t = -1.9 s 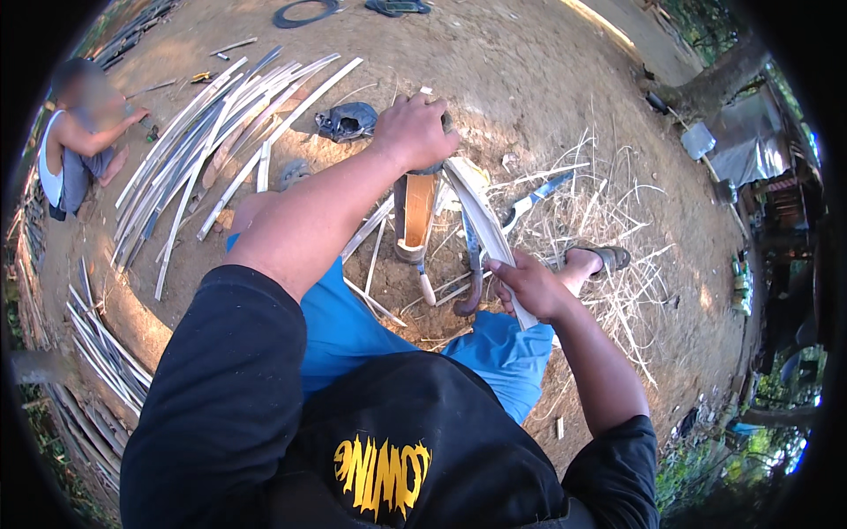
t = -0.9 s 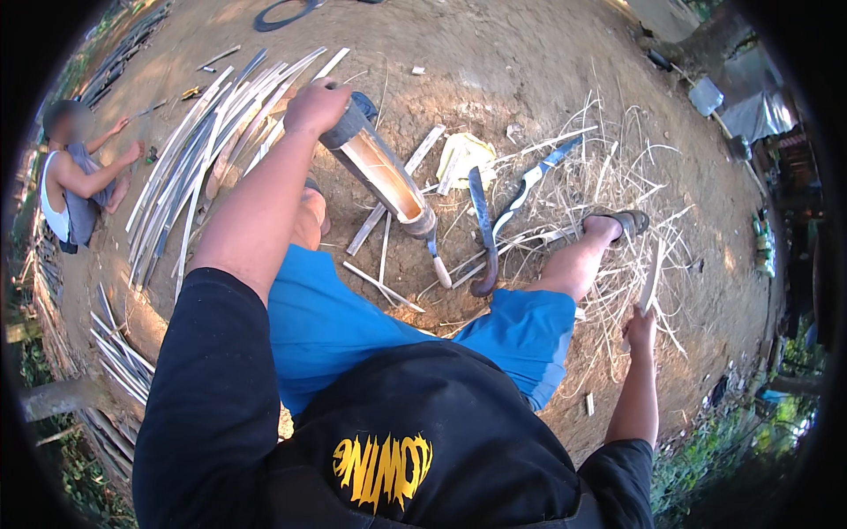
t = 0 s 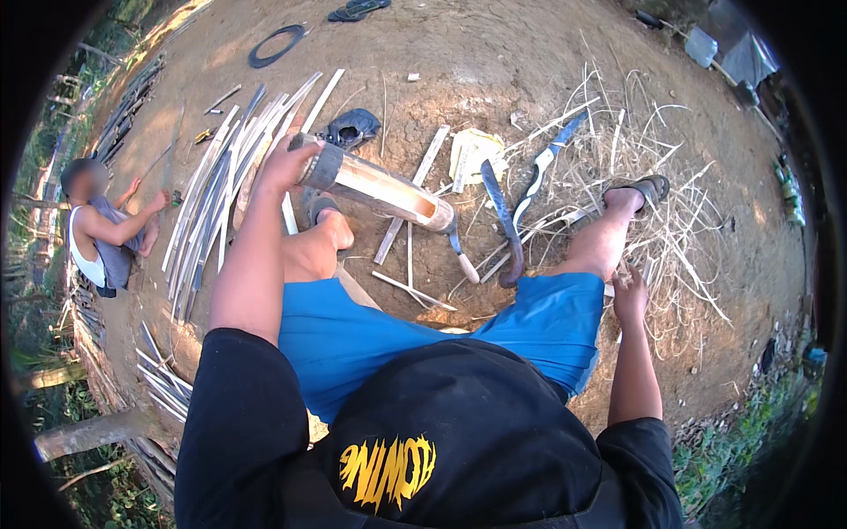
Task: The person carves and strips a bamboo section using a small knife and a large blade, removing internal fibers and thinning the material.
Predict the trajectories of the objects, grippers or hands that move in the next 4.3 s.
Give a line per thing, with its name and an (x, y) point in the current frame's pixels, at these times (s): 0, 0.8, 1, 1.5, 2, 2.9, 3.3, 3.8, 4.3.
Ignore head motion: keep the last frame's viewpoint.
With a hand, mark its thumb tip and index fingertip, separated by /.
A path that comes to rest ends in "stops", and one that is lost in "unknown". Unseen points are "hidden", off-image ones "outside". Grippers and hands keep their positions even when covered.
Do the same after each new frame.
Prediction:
hollow bamboo section with cut opening: (376, 185) (332, 131) (317, 138) (319, 140) (327, 127) (352, 124) stops
long bamboo slat with dark back: (413, 189) (413, 189) (413, 189) (415, 188) (435, 176) (453, 160) (444, 161) (452, 165) (520, 145)
left hand: (321, 143)/(302, 139) (270, 135)/(243, 121) (266, 146)/(236, 139) (275, 143)/(252, 133) (294, 116)/(266, 108) (321, 106)/(296, 84) (323, 105)/(299, 82) (322, 96)/(290, 87) (333, 96)/(298, 81)
right hand: (615, 278)/(632, 267) (481, 280)/(481, 267) (442, 264)/(440, 257) (394, 254)/(392, 238) (424, 234)/(434, 213) (446, 230)/(453, 231) (457, 211)/(459, 214) (426, 214)/(430, 215) (475, 171)/(476, 175)

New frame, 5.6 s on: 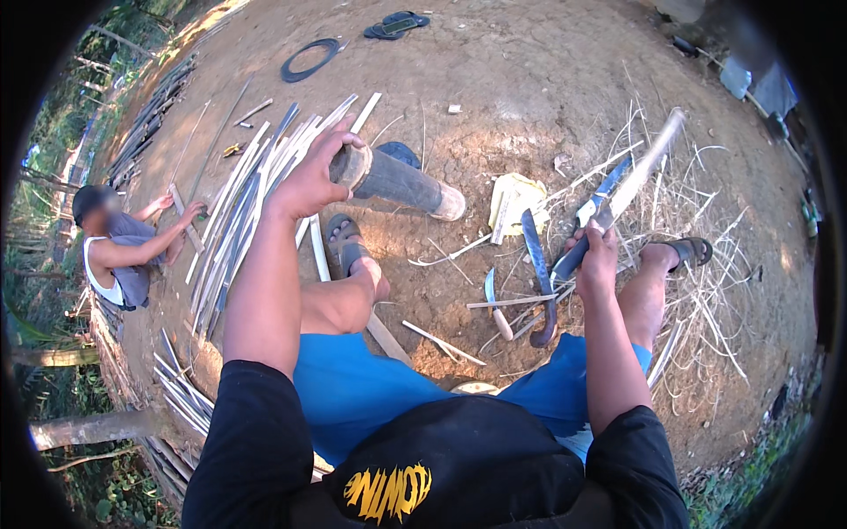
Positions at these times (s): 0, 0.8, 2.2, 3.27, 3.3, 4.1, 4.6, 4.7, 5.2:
hollow bamboo section with cut opening: (397, 183) (403, 179) (388, 176) (379, 192) (376, 188) (370, 163) (380, 187) (380, 192) (374, 199)
long bamboo slat with dark back: (625, 193) (483, 240) (514, 238) (446, 288) stops
left hand: (344, 194)/(360, 146) (371, 175)/(360, 120) (367, 148)/(320, 125) (342, 142)/(320, 129) (345, 141)/(322, 128) (371, 132)/(344, 121) (348, 142)/(337, 125) (340, 143)/(330, 129) (315, 153)/(306, 140)
right hand: (588, 223)/(585, 223) (490, 295)/(487, 296) (503, 288)/(506, 287) (427, 241)/(439, 216) (418, 232)/(431, 205) (379, 195)/(401, 192) (433, 221)/(444, 216) (455, 219)/(462, 216) (506, 259)/(515, 253)

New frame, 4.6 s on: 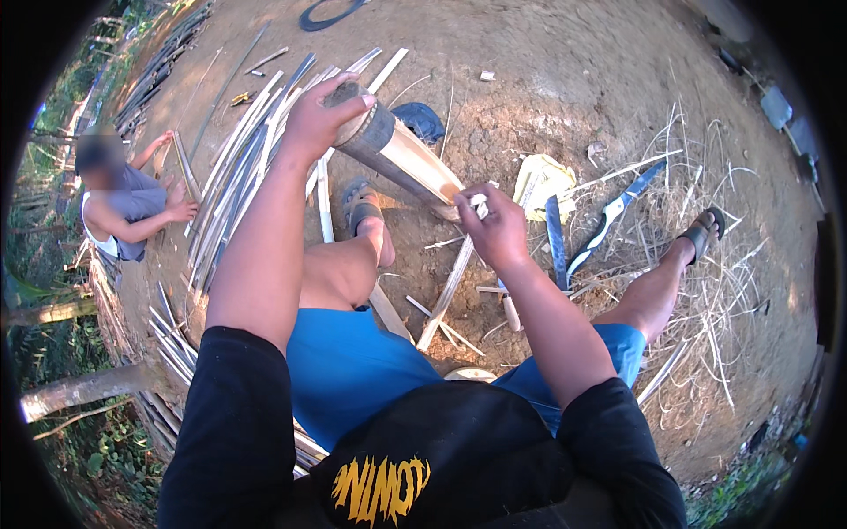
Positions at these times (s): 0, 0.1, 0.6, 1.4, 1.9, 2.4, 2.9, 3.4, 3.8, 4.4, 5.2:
hollow bamboo section with cut opening: (400, 156) (398, 161) (390, 167) (399, 156) (408, 153) (418, 153) (419, 143) (418, 146) (417, 149) (391, 145) (416, 166)
small curved knife with pale handle: (508, 303) (508, 303) (508, 303) (508, 303) (496, 291) (378, 298) (264, 304) (282, 329) hidden hidden hidden
machete with dark curved handle: (559, 251) (559, 251) (559, 251) (559, 251) (559, 251) hidden hidden hidden (554, 256) (543, 266) (529, 271)
left hand: (367, 102)/(355, 81) (357, 102)/(347, 84) (327, 111)/(318, 94) (334, 83)/(330, 81) (413, 75)/(368, 68) (487, 95)/(454, 69) (464, 93)/(445, 72) (465, 92)/(445, 74) (421, 73)/(389, 53) (327, 75)/(316, 77) (375, 100)/(340, 79)
right hand: (456, 201)/(468, 197) (480, 202)/(488, 200) (525, 247)/(534, 239) (529, 300)/(540, 285) (516, 320)/(522, 302) (453, 249)/(445, 228) (322, 228)/(285, 215) (550, 327)/(559, 310) (546, 292)/(558, 284) (529, 306)/(537, 307) (518, 345)/(530, 335)

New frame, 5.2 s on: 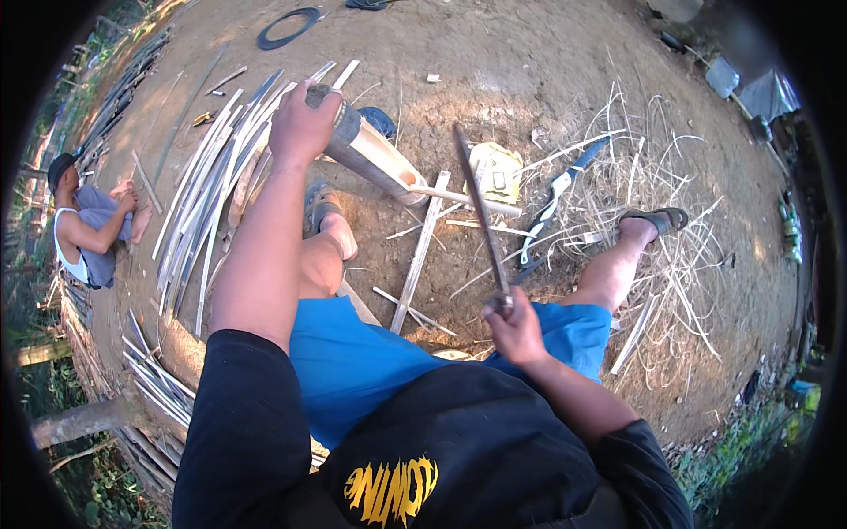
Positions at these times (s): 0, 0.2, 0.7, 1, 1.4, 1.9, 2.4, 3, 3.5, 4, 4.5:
hollow bamboo section with cut opening: (373, 152) (370, 153) (370, 147) (367, 148) (371, 146) (373, 144) (363, 145) (371, 145) (367, 146) (327, 168) (327, 194)
machete with dark curved handle: (484, 225) (445, 212) (441, 237) (503, 143) (443, 234) (449, 229) (543, 125) (450, 233) (482, 131) (441, 256) (418, 242)
left hand: (335, 94)/(303, 80) (337, 92)/(298, 85) (342, 85)/(303, 79) (339, 80)/(300, 76) (356, 80)/(315, 70) (347, 75)/(311, 66) (321, 67)/(293, 74) (349, 65)/(322, 62) (336, 66)/(306, 67) (257, 132)/(247, 142) (239, 183)/(237, 191)
right hand: (487, 308)/(497, 298) (451, 282)/(465, 276) (452, 278)/(460, 273) (456, 234)/(470, 231) (454, 281)/(459, 277) (453, 270)/(457, 271) (459, 214)/(470, 214) (465, 277)/(467, 272) (461, 232)/(470, 225) (454, 308)/(455, 305) (420, 267)/(426, 253)

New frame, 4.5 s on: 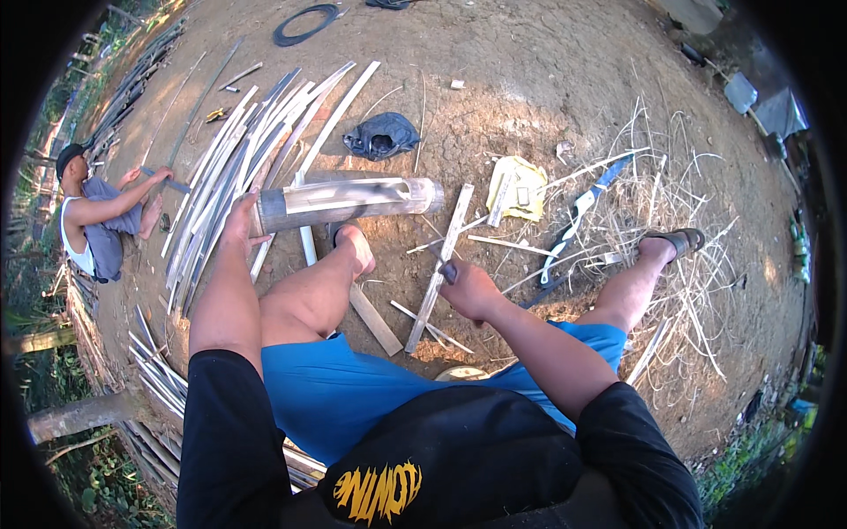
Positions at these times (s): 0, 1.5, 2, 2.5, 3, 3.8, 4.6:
hollow bamboo section with cut opening: (347, 202) (348, 205) (350, 202) (353, 205) (364, 189) (409, 175) (422, 172)
machete with dark curved handle: (443, 262) (441, 270) (503, 178) (446, 275) (454, 270) (538, 229) (494, 262)
left hand: (255, 188)/(252, 195) (265, 189)/(255, 186) (268, 186)/(255, 181) (269, 184)/(256, 179) (288, 151)/(271, 151) (393, 89)/(352, 77) (433, 84)/(384, 66)
right hand: (443, 286)/(449, 270) (449, 301)/(453, 299) (489, 249)/(494, 238) (446, 320)/(449, 309) (450, 307)/(451, 304) (515, 301)/(527, 294) (503, 319)/(512, 309)

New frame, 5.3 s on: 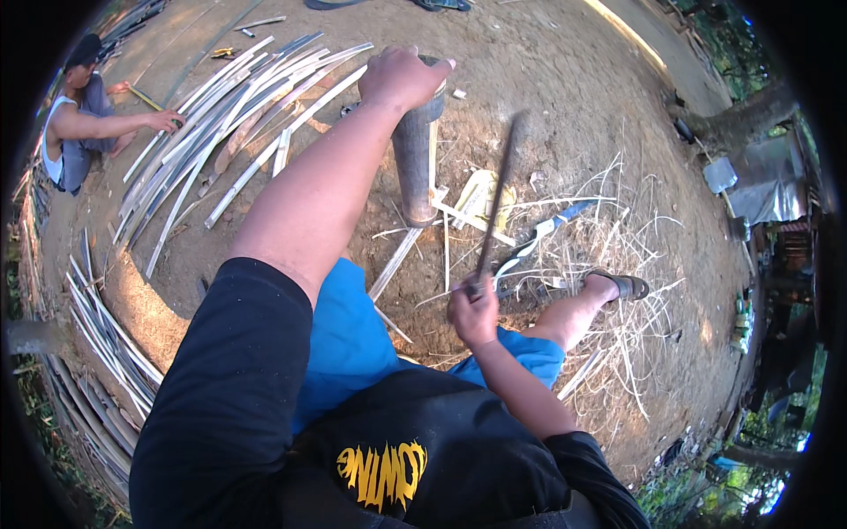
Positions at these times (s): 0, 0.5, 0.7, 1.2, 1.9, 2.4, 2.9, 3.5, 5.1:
hollow bamboo section with cut opening: (418, 153) (432, 158) (434, 158) (440, 161) (353, 174) (347, 188) (349, 189) (346, 188) (356, 182)
machete with dark curved handle: (494, 212) (458, 260) (465, 252) (471, 254) (452, 272) (414, 227) (476, 187) (470, 191) (454, 251)
left hand: (446, 67)/(405, 52) (477, 111)/(456, 62) (472, 115)/(464, 68) (475, 118)/(471, 73) (272, 125)/(265, 128) (264, 145)/(245, 156) (268, 146)/(261, 157) (267, 145)/(258, 147) (290, 136)/(277, 122)
right hand: (452, 290)/(462, 285) (474, 306)/(479, 295) (489, 296)/(491, 286) (487, 292)/(490, 286) (439, 302)/(443, 306) (420, 277)/(434, 265) (462, 254)/(475, 255) (447, 261)/(459, 256) (442, 292)/(445, 285)

